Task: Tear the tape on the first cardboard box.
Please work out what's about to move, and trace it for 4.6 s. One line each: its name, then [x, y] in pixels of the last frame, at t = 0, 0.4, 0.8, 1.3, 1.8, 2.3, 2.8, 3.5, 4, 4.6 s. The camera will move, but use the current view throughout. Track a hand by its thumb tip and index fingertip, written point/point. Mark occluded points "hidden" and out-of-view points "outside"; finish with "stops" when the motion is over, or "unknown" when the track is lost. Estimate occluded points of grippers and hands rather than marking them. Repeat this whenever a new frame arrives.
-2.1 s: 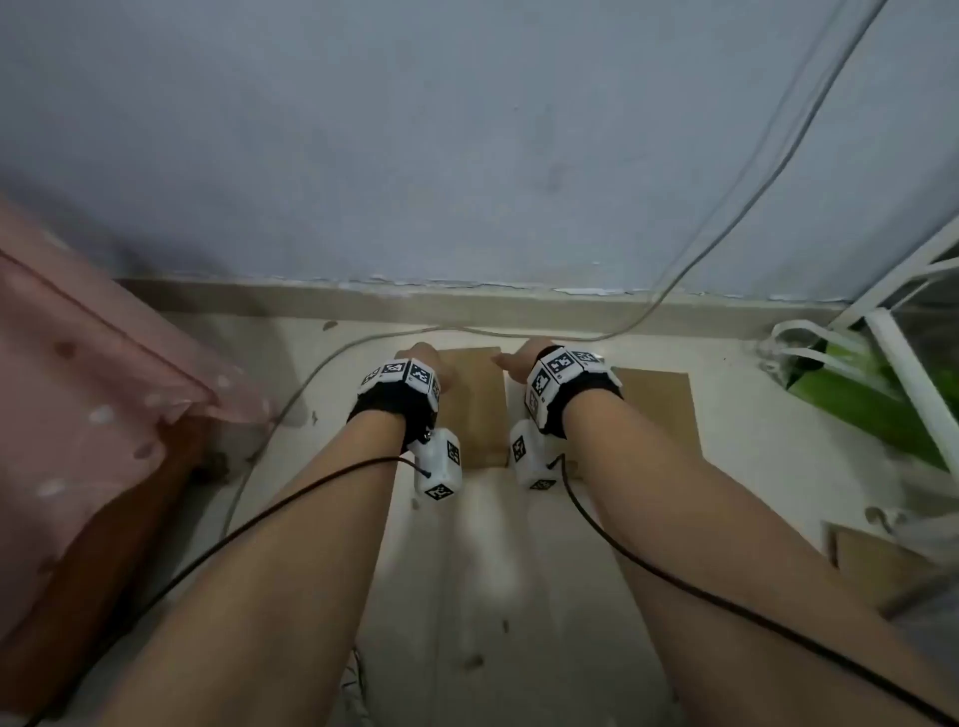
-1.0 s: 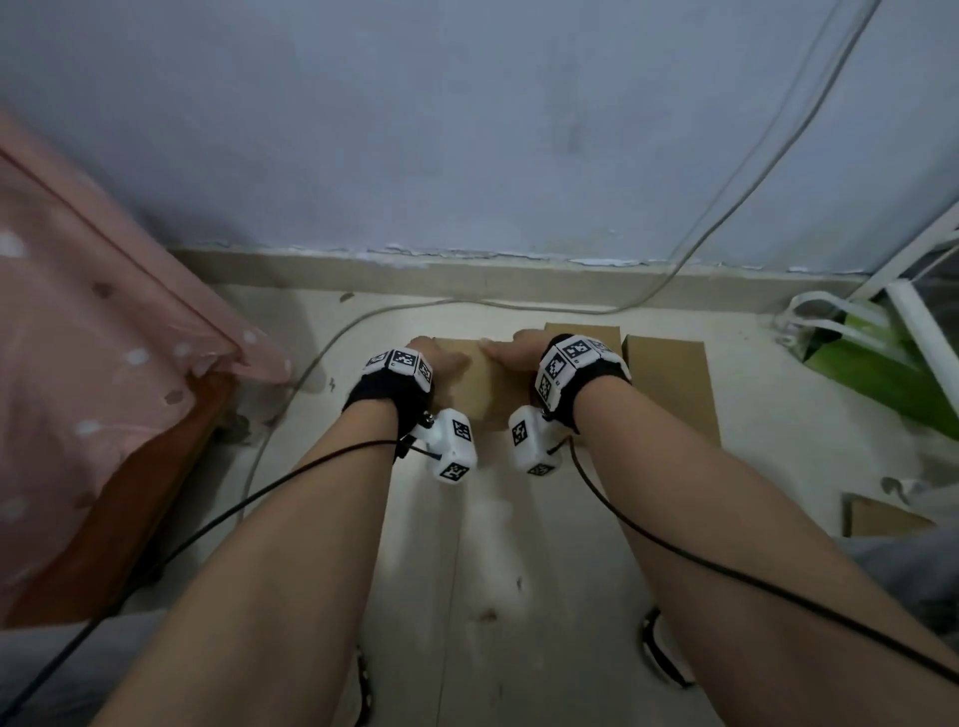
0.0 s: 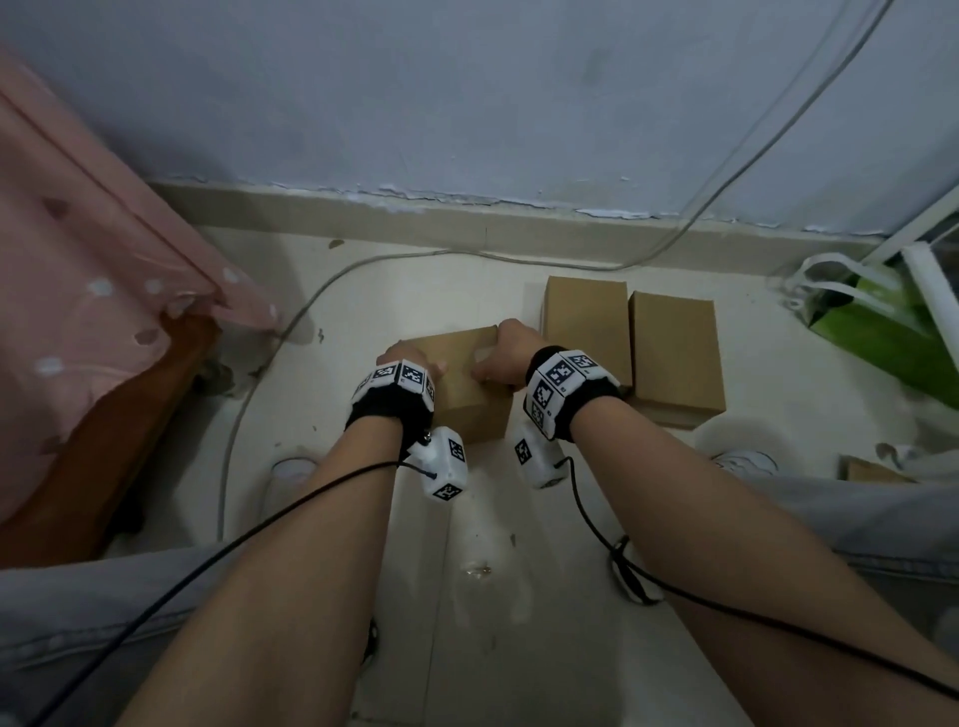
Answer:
right hand: [476, 367]/[492, 357] [467, 371]/[488, 357] [477, 368]/[483, 364] [467, 365]/[490, 356] [463, 361]/[486, 359] [462, 363]/[485, 357] [466, 356]/[491, 353] [465, 347]/[488, 347] [476, 337]/[490, 343] [478, 364]/[493, 357]

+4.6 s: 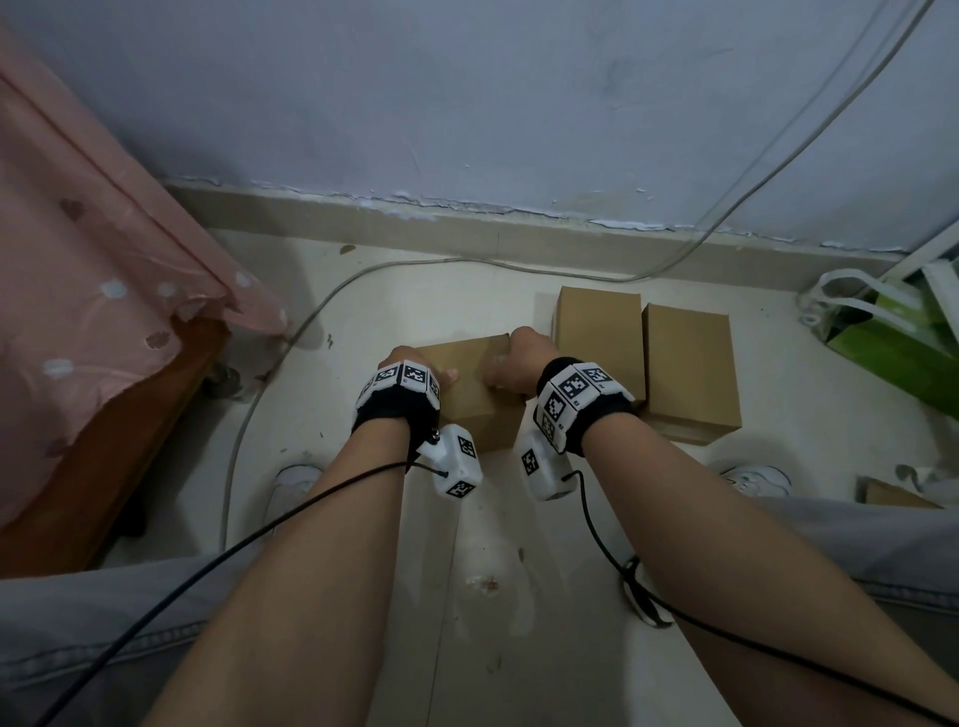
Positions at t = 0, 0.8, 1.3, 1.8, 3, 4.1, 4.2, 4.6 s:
left hand: [458, 372]/[426, 381] [459, 371]/[426, 380] [460, 372]/[423, 381] [461, 368]/[423, 383] [458, 370]/[421, 383] [461, 402]/[476, 322] [469, 420]/[480, 319] [461, 422]/[444, 335]
right hand: [491, 375]/[506, 368] [484, 373]/[502, 366] [502, 357]/[511, 367] [516, 349]/[504, 355] [511, 352]/[511, 352] [519, 358]/[524, 357] [515, 350]/[511, 356] [509, 346]/[507, 347]

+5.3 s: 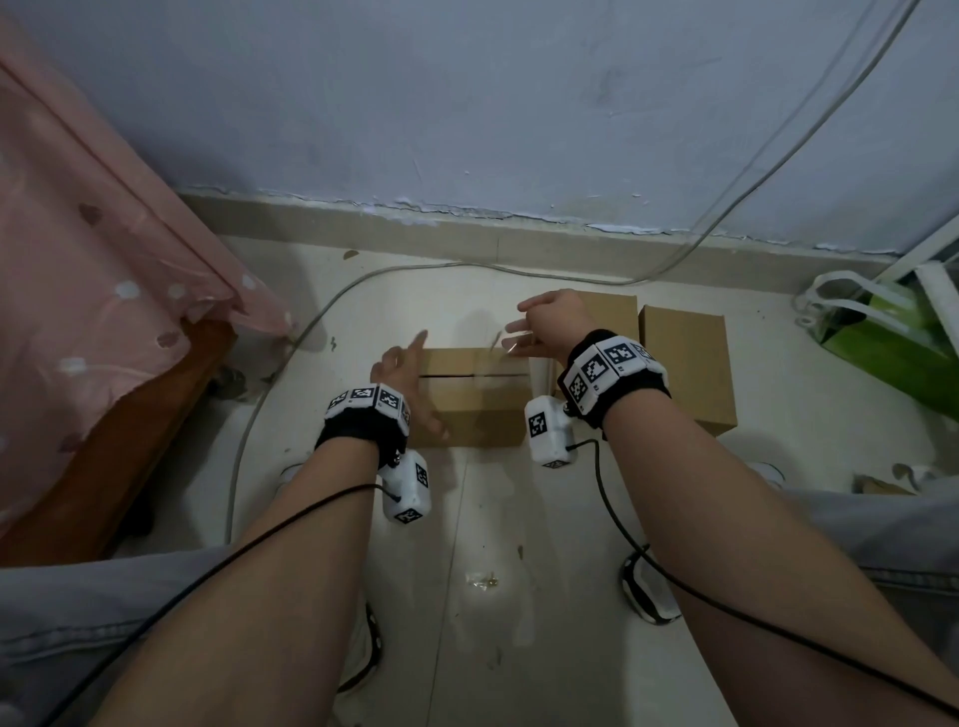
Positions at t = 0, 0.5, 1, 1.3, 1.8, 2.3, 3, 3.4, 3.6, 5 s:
brown cardboard box: [474, 396] [492, 401] [493, 406] [485, 408] [461, 411] [463, 412] [460, 416] [457, 406] [460, 399] [456, 382]
strip of clear tape: [496, 348] [515, 354] [504, 370] [507, 365] [547, 345] [501, 366] [480, 381] [507, 357] [497, 346] [515, 322]
left hand: [439, 435]/[417, 334] [455, 422]/[472, 348] [462, 440]/[446, 378] [460, 442]/[440, 379] [429, 449]/[408, 381] [433, 452]/[423, 383] [435, 453]/[423, 387] [433, 451]/[414, 385] [458, 438]/[433, 353] [454, 389]/[420, 324]
right hand: [539, 322]/[521, 315] [543, 334]/[519, 340] [476, 363]/[513, 333] [527, 339]/[516, 320] [546, 353]/[552, 342] [520, 370]/[495, 344] [491, 389]/[471, 376] [507, 360]/[505, 360] [516, 349]/[503, 337] [504, 332]/[518, 331]

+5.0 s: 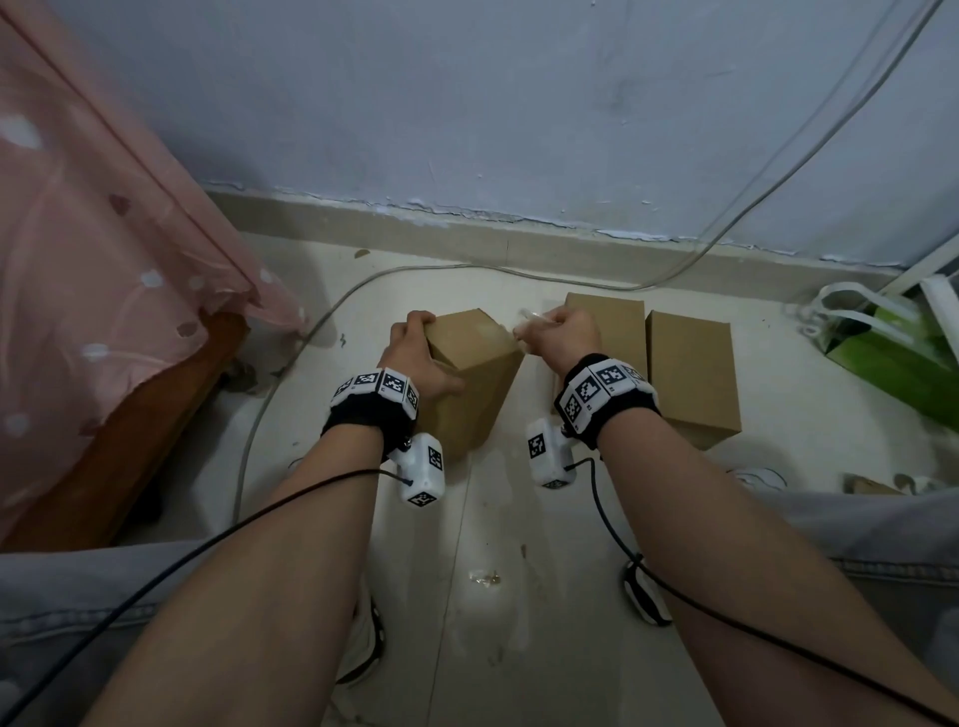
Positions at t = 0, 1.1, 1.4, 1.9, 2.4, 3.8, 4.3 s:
brown cardboard box: [468, 378] [461, 409] stops
strip of clear tape: [526, 322] [515, 359] [496, 371] [491, 377] [483, 380] [490, 389] hidden
left hand: [464, 386]/[431, 321] [527, 354]/[515, 360] [488, 377]/[497, 361] [482, 385]/[484, 378] [472, 376]/[481, 375] [479, 380]/[484, 370] [479, 373]/[474, 365]
right hand: [515, 331]/[529, 331] [511, 381]/[520, 367] [492, 386]/[500, 377] [506, 373]/[497, 365] [490, 387]/[495, 385] [496, 392]/[500, 394] [529, 435]/[531, 431]

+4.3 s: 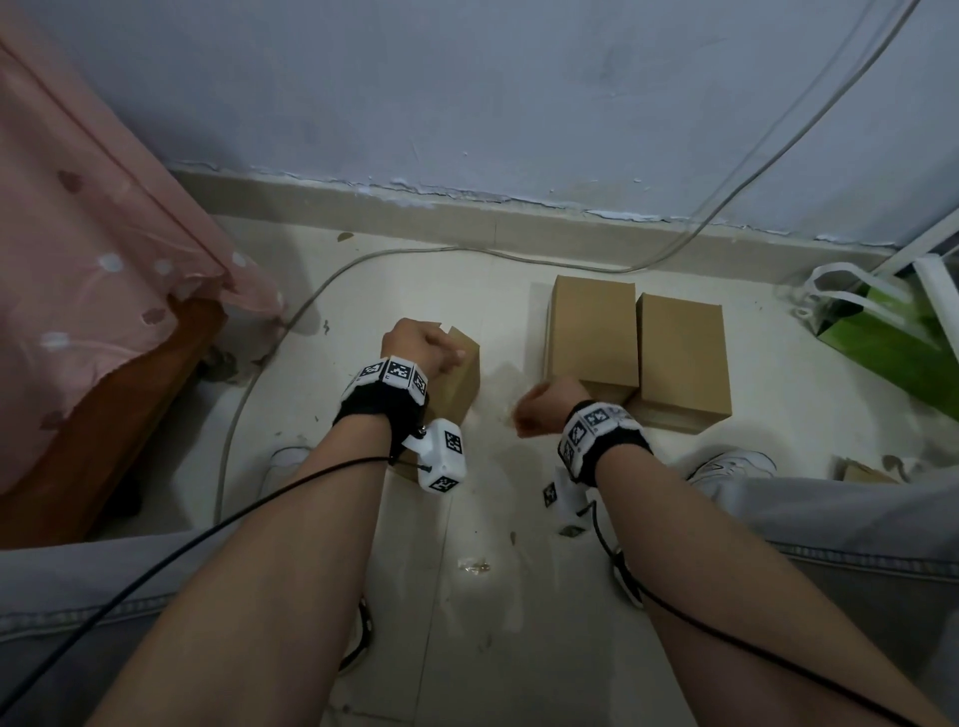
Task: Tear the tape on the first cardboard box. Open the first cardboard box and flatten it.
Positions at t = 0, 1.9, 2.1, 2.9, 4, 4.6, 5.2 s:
brown cardboard box: [441, 396] [463, 388] [455, 388] [428, 384] [443, 391] stops
left hand: [464, 359]/[459, 350] [460, 448]/[441, 355] [447, 432]/[422, 343] [434, 383]/[376, 322] [449, 370]/[405, 356] stops
right hand: [517, 422]/[518, 418] [515, 352]/[503, 363] [530, 362]/[527, 355] [469, 363]/[454, 336] [461, 366]/[469, 354] stops

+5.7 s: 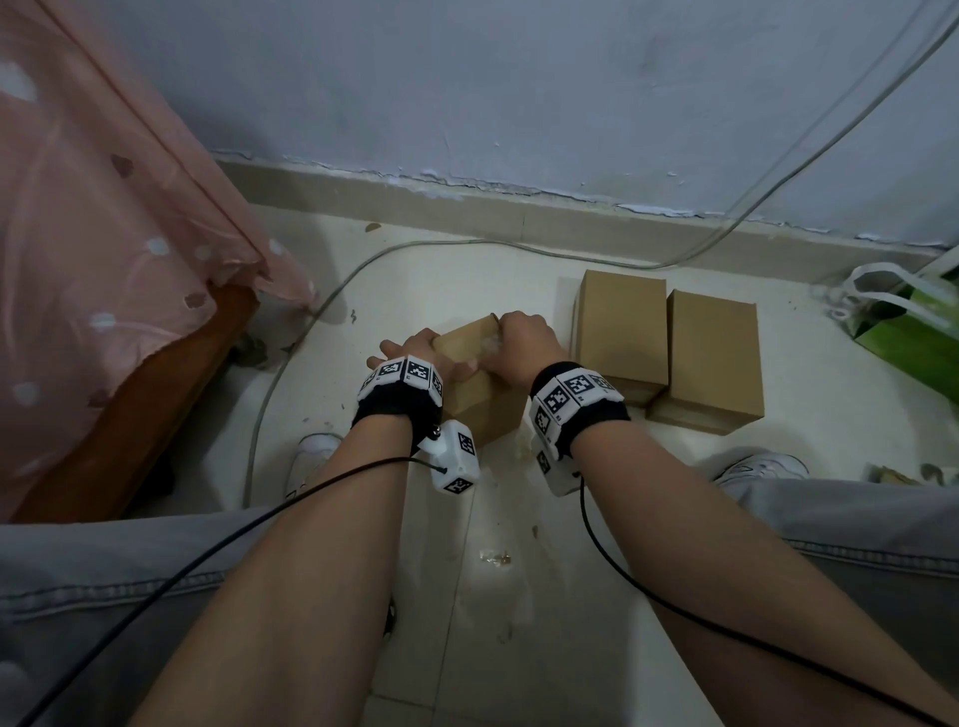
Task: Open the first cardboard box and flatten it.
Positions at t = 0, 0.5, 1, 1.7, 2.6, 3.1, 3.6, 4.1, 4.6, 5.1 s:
right hand: [486, 355]/[501, 348] [485, 351]/[499, 350] [491, 345]/[501, 352] [487, 344]/[501, 345] [483, 349]/[500, 347] [492, 335]/[510, 342] [499, 332]/[504, 347] [509, 341]/[507, 341] [511, 337]/[503, 343] [500, 351]/[501, 342]

